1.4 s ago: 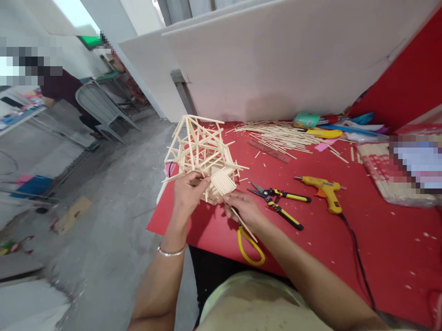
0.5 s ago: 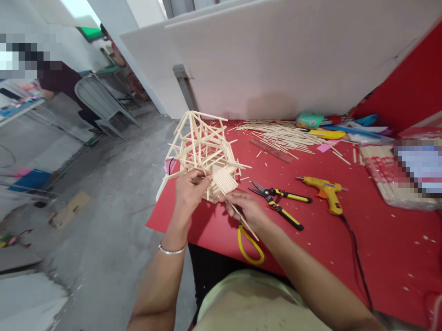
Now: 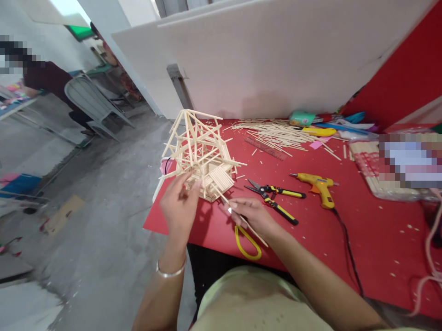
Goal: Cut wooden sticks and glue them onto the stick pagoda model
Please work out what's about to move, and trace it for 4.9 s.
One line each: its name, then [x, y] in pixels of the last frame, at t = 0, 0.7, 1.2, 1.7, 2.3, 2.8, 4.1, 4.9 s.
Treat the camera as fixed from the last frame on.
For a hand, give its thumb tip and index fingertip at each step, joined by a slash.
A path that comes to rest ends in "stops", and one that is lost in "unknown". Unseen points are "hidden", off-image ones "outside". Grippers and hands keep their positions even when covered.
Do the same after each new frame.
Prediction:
long wooden stick: [243, 219] [250, 216] [253, 181] [263, 174] [279, 178] [284, 181] [276, 186] [247, 180]
black and yellow snips: [274, 196] [274, 196] [275, 196] [277, 203] [280, 214] [285, 217] [295, 225] [289, 226]
left hand: [196, 187]/[191, 180] [243, 223]/[248, 223] [244, 202]/[246, 205] [256, 195]/[257, 199] [259, 201]/[262, 211] [268, 205]/[266, 218] [262, 211]/[264, 216] [249, 214]/[251, 214]
right hand: [231, 203]/[226, 211] [266, 220]/[259, 209] [277, 209]/[284, 197] unknown

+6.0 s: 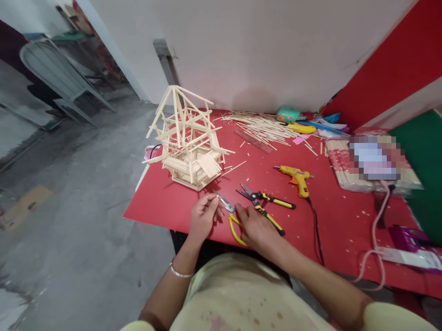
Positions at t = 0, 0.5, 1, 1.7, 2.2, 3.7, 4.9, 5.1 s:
short wooden stick piece: [214, 199] [229, 204] [227, 206] [224, 209] [220, 208] [218, 196] [200, 175] [201, 174]
scissors with yellow and red handles: [234, 217] [261, 226] [258, 227] [253, 228] [251, 227] [238, 219] stops
left hand: [218, 199]/[220, 199] [230, 203]/[234, 203] [233, 206]/[237, 210] [229, 209]/[231, 215] [227, 207]/[231, 209] [218, 195]/[218, 195] [203, 175]/[205, 182] [204, 173]/[205, 181]
right hand: [245, 226]/[237, 207] [253, 238]/[257, 211] [249, 236]/[252, 213] [245, 234]/[247, 217] [243, 232]/[245, 214] [229, 206]/[225, 203] [295, 185]/[303, 183] [295, 185]/[303, 183]

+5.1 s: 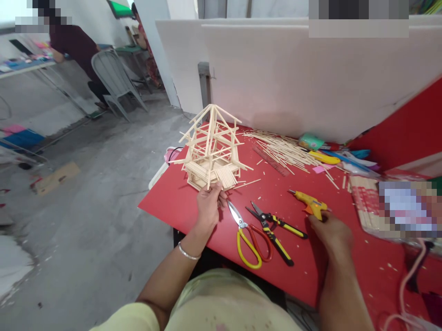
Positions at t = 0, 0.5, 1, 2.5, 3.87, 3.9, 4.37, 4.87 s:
yellow hot glue gun: [311, 203] [311, 203] hidden [231, 172] [230, 164] [229, 165] [271, 178] [318, 213]
left hand: [222, 182]/[221, 190] [224, 181]/[221, 191] [223, 181]/[221, 190] [215, 190]/[217, 195] [216, 185]/[218, 190] [216, 184]/[218, 190] [216, 182]/[217, 189] [220, 181]/[219, 186]

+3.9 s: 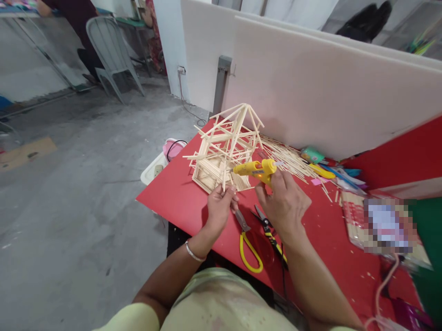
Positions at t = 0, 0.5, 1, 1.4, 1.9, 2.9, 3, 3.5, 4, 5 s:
yellow hot glue gun: [257, 169] [293, 188] [317, 223] [319, 226] stops
right hand: [264, 182]/[271, 169] [292, 202]/[299, 204] [324, 227]/[326, 227] [259, 209]/[254, 205] [243, 196]/[244, 196] [244, 194]/[244, 195] [245, 194]/[244, 195] [247, 197]/[240, 181] [241, 190]/[233, 176] [241, 192]/[233, 176]

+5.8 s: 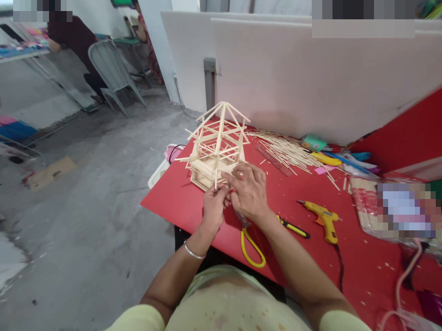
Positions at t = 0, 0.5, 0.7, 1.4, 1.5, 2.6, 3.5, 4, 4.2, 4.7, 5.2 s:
long wooden stick: hidden hidden hidden hidden hidden [249, 185] [232, 194] [228, 190] [229, 207] [243, 214] [235, 214]
scissors with yellow and red handles: [249, 236] [249, 236] [249, 236] [249, 236] [249, 236] [249, 236] [249, 236] [249, 236] [249, 236] [253, 236] [270, 251]
left hand: [229, 185]/[226, 189] [229, 185]/[226, 189] [229, 185]/[226, 189] [224, 185]/[226, 189] [223, 186]/[226, 189] [244, 209]/[241, 211] [231, 198]/[231, 202] [227, 190]/[226, 196] [229, 203]/[229, 204] [254, 214]/[252, 211] [245, 216]/[244, 211]
right hand: [233, 189]/[223, 174] [233, 189]/[223, 174] [233, 189]/[223, 174] [242, 193]/[234, 176] [244, 193]/[237, 177] [259, 186]/[262, 183] [243, 219]/[239, 230] [237, 208]/[234, 219] [239, 224]/[235, 235] [268, 248]/[266, 230] [266, 259]/[269, 228]

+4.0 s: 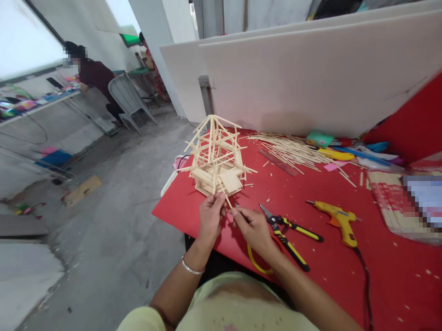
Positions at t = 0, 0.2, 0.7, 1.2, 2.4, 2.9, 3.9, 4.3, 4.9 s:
long wooden stick: [226, 195] [228, 211] [243, 217] [235, 218] [236, 228] [234, 227] [229, 225] [229, 213] [233, 219]
scissors with yellow and red handles: [256, 248] [256, 248] [259, 241] [277, 256] [263, 252] [265, 252] [259, 236] [244, 235] [257, 229]
left hand: [225, 195]/[225, 201] [227, 207]/[229, 208] [253, 217]/[252, 214] [244, 219]/[244, 215] [243, 227]/[244, 234] [244, 225]/[244, 235] [234, 214]/[234, 210] [225, 203]/[225, 203] [229, 206]/[230, 208]
right hand: [234, 212]/[234, 223] [238, 227]/[236, 239] [274, 253]/[271, 234] [271, 264]/[273, 232] [255, 257]/[256, 238] [257, 255]/[259, 234] [262, 243]/[265, 229] [251, 233]/[257, 222] [262, 237]/[262, 228]

